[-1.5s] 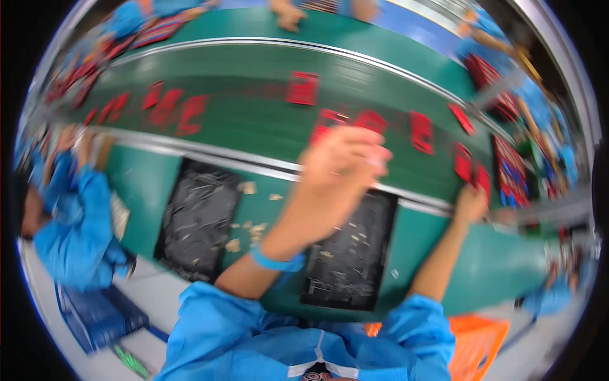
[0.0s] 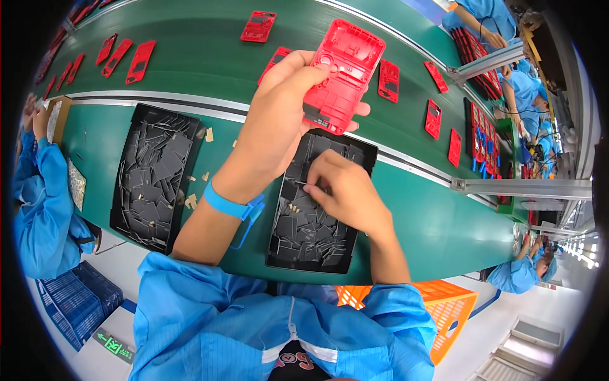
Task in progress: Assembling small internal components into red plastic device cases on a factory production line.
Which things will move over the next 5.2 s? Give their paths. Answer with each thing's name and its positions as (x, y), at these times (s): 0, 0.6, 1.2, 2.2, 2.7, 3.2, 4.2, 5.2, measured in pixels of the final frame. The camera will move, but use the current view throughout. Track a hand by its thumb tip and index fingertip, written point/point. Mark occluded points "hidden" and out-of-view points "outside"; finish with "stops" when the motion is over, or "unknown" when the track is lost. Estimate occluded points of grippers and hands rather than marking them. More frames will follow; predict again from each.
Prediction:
red plastic device case: (341, 76) (353, 67) (394, 71) (408, 77) (413, 83) (421, 89) (452, 114) (397, 87)
small flat black component: hidden (382, 119) (393, 129) (397, 114) (393, 114) (392, 121) (429, 119) hidden
red plastic device case: (436, 76) (436, 76) (436, 76) (436, 76) (436, 76) (436, 76) (436, 76) (347, 50)
left hand: (325, 65)/(341, 60) (324, 70)/(343, 58) (357, 89)/(357, 62) (367, 100)/(358, 66) (369, 109)/(368, 78) (378, 126)/(379, 80) (317, 75)/(339, 79) (108, 153)/(184, 219)
right hand: (314, 188)/(317, 177) (393, 131)/(409, 129) (400, 132)/(412, 112) (404, 128)/(410, 117) (392, 129)/(402, 116) (378, 133)/(386, 128) (436, 118)/(431, 129) (358, 57)/(375, 59)

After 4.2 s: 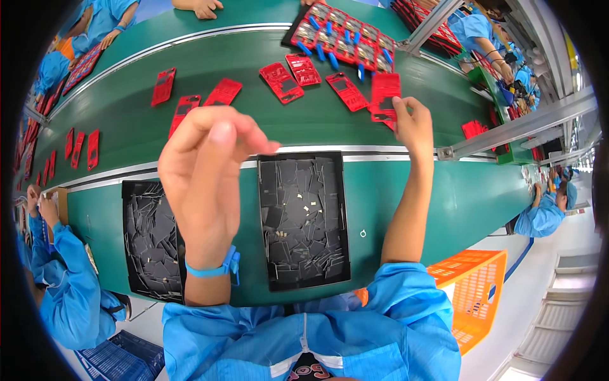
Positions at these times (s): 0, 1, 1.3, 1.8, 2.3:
red plastic device case: (385, 93) (312, 94) (293, 95) stops
small flat black component: (386, 103) hidden hidden hidden (285, 91)
red plastic device case: (303, 70) (276, 73) (276, 73) (248, 130) (188, 95)
left hand: (214, 129)/(241, 120) (97, 238)/(150, 268) (94, 199)/(158, 191) (245, 111)/(252, 118) (153, 99)/(180, 76)
right hand: (394, 98)/(394, 111) (304, 69)/(321, 64) (303, 65)/(311, 58) (309, 119)/(300, 112) (287, 183)/(279, 177)

